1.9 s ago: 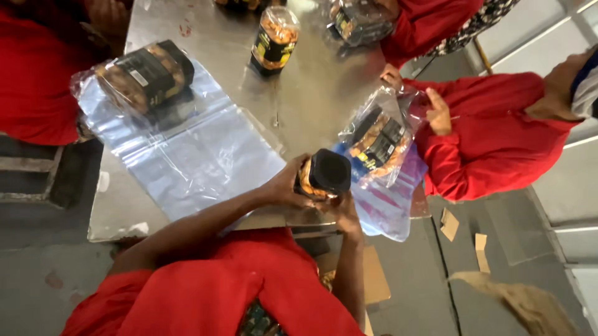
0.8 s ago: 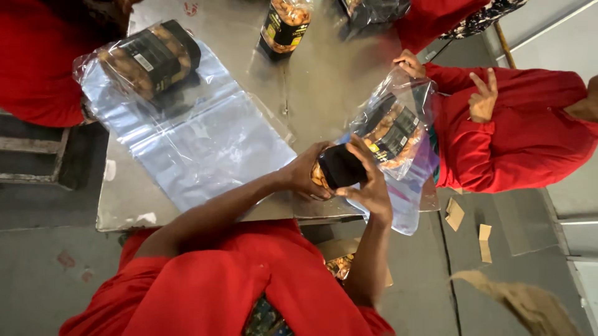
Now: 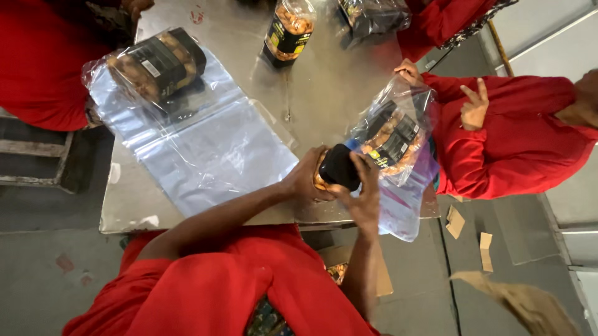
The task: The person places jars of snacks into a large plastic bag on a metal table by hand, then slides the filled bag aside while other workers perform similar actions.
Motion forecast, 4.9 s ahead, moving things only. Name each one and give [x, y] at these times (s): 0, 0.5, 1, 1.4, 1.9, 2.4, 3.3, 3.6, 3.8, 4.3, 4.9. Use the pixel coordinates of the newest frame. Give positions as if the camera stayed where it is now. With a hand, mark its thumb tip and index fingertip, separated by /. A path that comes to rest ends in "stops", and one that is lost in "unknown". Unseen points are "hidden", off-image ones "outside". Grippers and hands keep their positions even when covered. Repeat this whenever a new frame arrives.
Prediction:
black-lidded snack jar: [335, 170] [336, 169] [335, 172] [334, 174] [331, 187] [335, 190] [337, 188] [335, 187] [336, 186] [340, 185] [335, 189]
left hand: [331, 196]/[328, 146] [334, 195]/[325, 146] [332, 195]/[324, 147] [326, 201]/[334, 148] [317, 216]/[336, 171] [326, 217]/[332, 167] [327, 209]/[329, 164] [325, 209]/[329, 164] [326, 208]/[330, 164] [327, 213]/[341, 154] [330, 214]/[335, 154]
right hand: [331, 186]/[357, 152] [324, 182]/[345, 153] [319, 176]/[347, 154] [332, 199]/[348, 157] [323, 217]/[327, 165] [328, 219]/[335, 173] [323, 207]/[341, 168] [323, 205]/[342, 168] [322, 207]/[344, 169] stops

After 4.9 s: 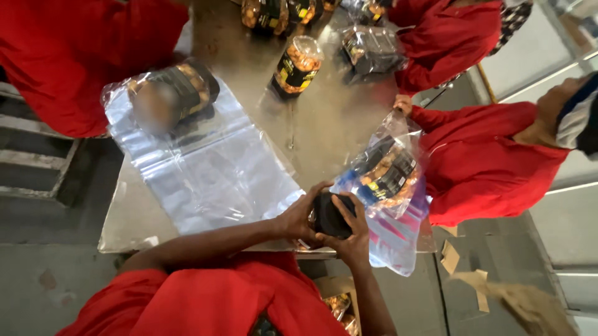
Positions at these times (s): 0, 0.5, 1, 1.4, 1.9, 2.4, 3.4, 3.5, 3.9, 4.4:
black-lidded snack jar: [330, 216] [330, 216] [332, 208] [333, 201] [331, 197] [332, 197] [337, 187] [338, 187] [325, 203] [327, 202]
left hand: [324, 241]/[331, 182] [326, 239]/[327, 184] [327, 231]/[328, 182] [325, 229]/[331, 176] [325, 219]/[332, 168] [333, 188]/[335, 165] [358, 211]/[368, 184] [360, 210]/[371, 182] [365, 212]/[363, 188] [373, 204]/[370, 183]
right hand: [316, 237]/[335, 197] [312, 234]/[334, 200] [313, 224]/[337, 191] [324, 220]/[341, 186] [358, 214]/[360, 175] [319, 222]/[333, 199] [323, 208]/[340, 195] [321, 210]/[337, 195] [315, 213]/[324, 201] [312, 214]/[335, 197]

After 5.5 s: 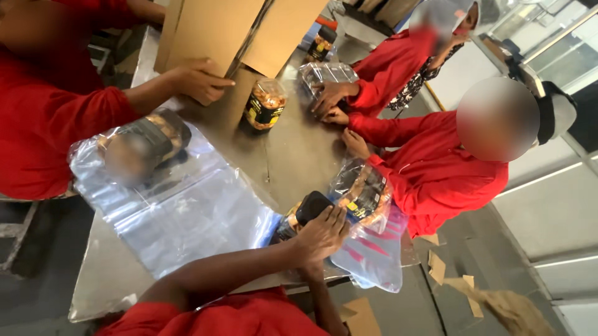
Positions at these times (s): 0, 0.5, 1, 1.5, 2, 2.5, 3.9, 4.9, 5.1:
black-lidded snack jar: [304, 217] [305, 214] [307, 212] [304, 212] [310, 212] [319, 218] [313, 218] [312, 235] [287, 263]
large clear plastic bag: [173, 201] [173, 201] [173, 201] [173, 201] [173, 201] [173, 201] [173, 201] [191, 209] [180, 209]
left hand: [339, 236]/[345, 218] [336, 256]/[356, 239] [363, 249]/[387, 213] [351, 253]/[382, 238] [301, 235]/[318, 203] [239, 256]/[238, 219] [220, 281]/[228, 251] [218, 253]/[224, 248] [218, 259]/[220, 249]
right hand: [288, 244]/[296, 224] [287, 242]/[294, 223] [286, 243]/[296, 224] [284, 244]/[298, 225] [291, 236]/[308, 221] [304, 231]/[340, 223] [297, 241]/[332, 224] [301, 254]/[327, 230] [303, 282]/[302, 242]

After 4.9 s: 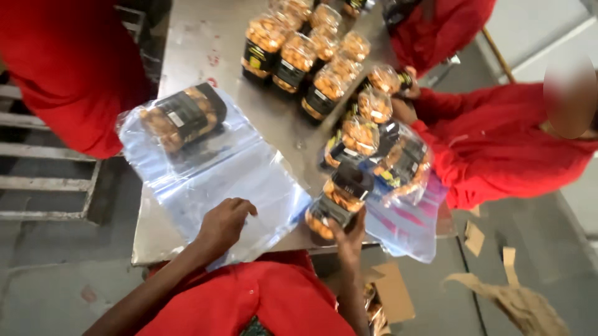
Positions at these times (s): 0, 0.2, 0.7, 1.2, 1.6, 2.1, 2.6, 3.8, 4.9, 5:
black-lidded snack jar: [338, 202] [312, 229] [269, 224] [229, 175] [208, 168] [194, 150] [181, 138] stops
black-lidded snack jar: [350, 142] [350, 142] [350, 142] [350, 142] [350, 142] [350, 142] [350, 142] [350, 142] [327, 158] [330, 163]
large clear plastic bag: [217, 175] [208, 176] [203, 178] [199, 177] [196, 179] [197, 180] [198, 178] [193, 176] [195, 172] [190, 169]
left hand: [247, 218]/[251, 214] [246, 224]/[247, 214] [236, 235]/[253, 193] [249, 234]/[267, 202] [247, 241]/[264, 208] [252, 242]/[268, 212] [242, 231]/[255, 207] [258, 246]/[278, 222] [290, 227]/[286, 193] [304, 216]/[279, 164]
right hand: [328, 220]/[356, 197] [330, 248]/[329, 209] [279, 226]/[285, 193] [242, 183]/[240, 169] [225, 169]/[234, 153] [200, 170]/[222, 148] [195, 181]/[214, 148] [291, 202]/[302, 177] [352, 168]/[366, 145] [362, 184]/[355, 161]

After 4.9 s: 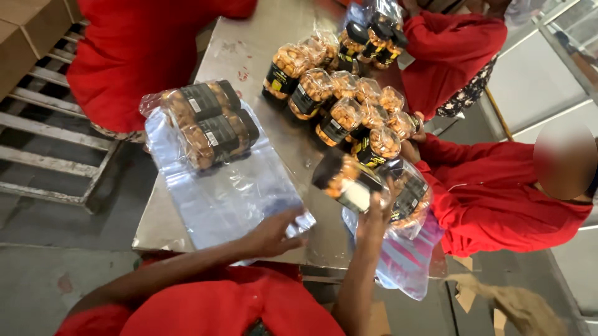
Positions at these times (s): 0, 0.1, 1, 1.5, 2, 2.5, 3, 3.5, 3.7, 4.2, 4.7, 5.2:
black-lidded snack jar: [350, 183] [351, 188] [358, 194] [350, 199] [342, 212] [344, 208] [345, 218] [346, 216] [348, 213] [351, 205] stops
left hand: [302, 243]/[303, 209] [319, 234]/[302, 180] [336, 229]/[342, 172] [346, 228]/[339, 184] [337, 240]/[346, 194] [344, 235]/[344, 187] [335, 245]/[350, 201] [341, 237]/[343, 198] [346, 237]/[344, 195] [339, 236]/[349, 193] [343, 233]/[345, 187] [351, 223]/[345, 183]
right hand: [373, 196]/[388, 178] [379, 213]/[374, 190] [353, 220]/[375, 185] [334, 208]/[355, 188] [343, 232]/[358, 198] [336, 205]/[363, 198] [336, 239]/[352, 204] [332, 223]/[361, 204] [332, 215]/[365, 204] [344, 233]/[356, 196] [343, 221]/[366, 196] [341, 204]/[368, 195]

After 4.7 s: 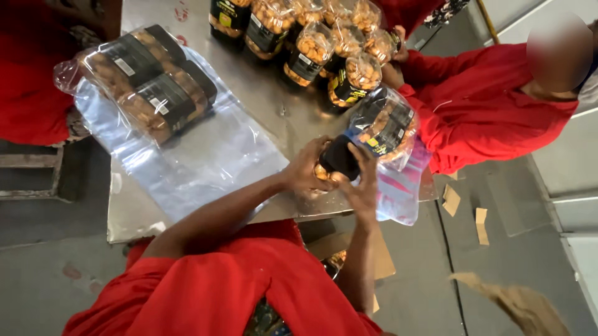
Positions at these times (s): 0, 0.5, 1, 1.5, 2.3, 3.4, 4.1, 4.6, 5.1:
left hand: [334, 186]/[330, 136] [341, 173]/[330, 132] [336, 185]/[329, 136] [324, 192]/[335, 140] [332, 183]/[329, 133] [334, 182]/[328, 135] [325, 179]/[341, 131] [258, 194]/[272, 172] [226, 203]/[228, 190]
right hand: [331, 174]/[353, 144] [328, 156]/[356, 142] [323, 167]/[348, 140] [329, 190]/[339, 148] [324, 172]/[344, 142] [326, 175]/[347, 143] [343, 180]/[356, 157] [326, 187]/[345, 160] [316, 193]/[341, 162]

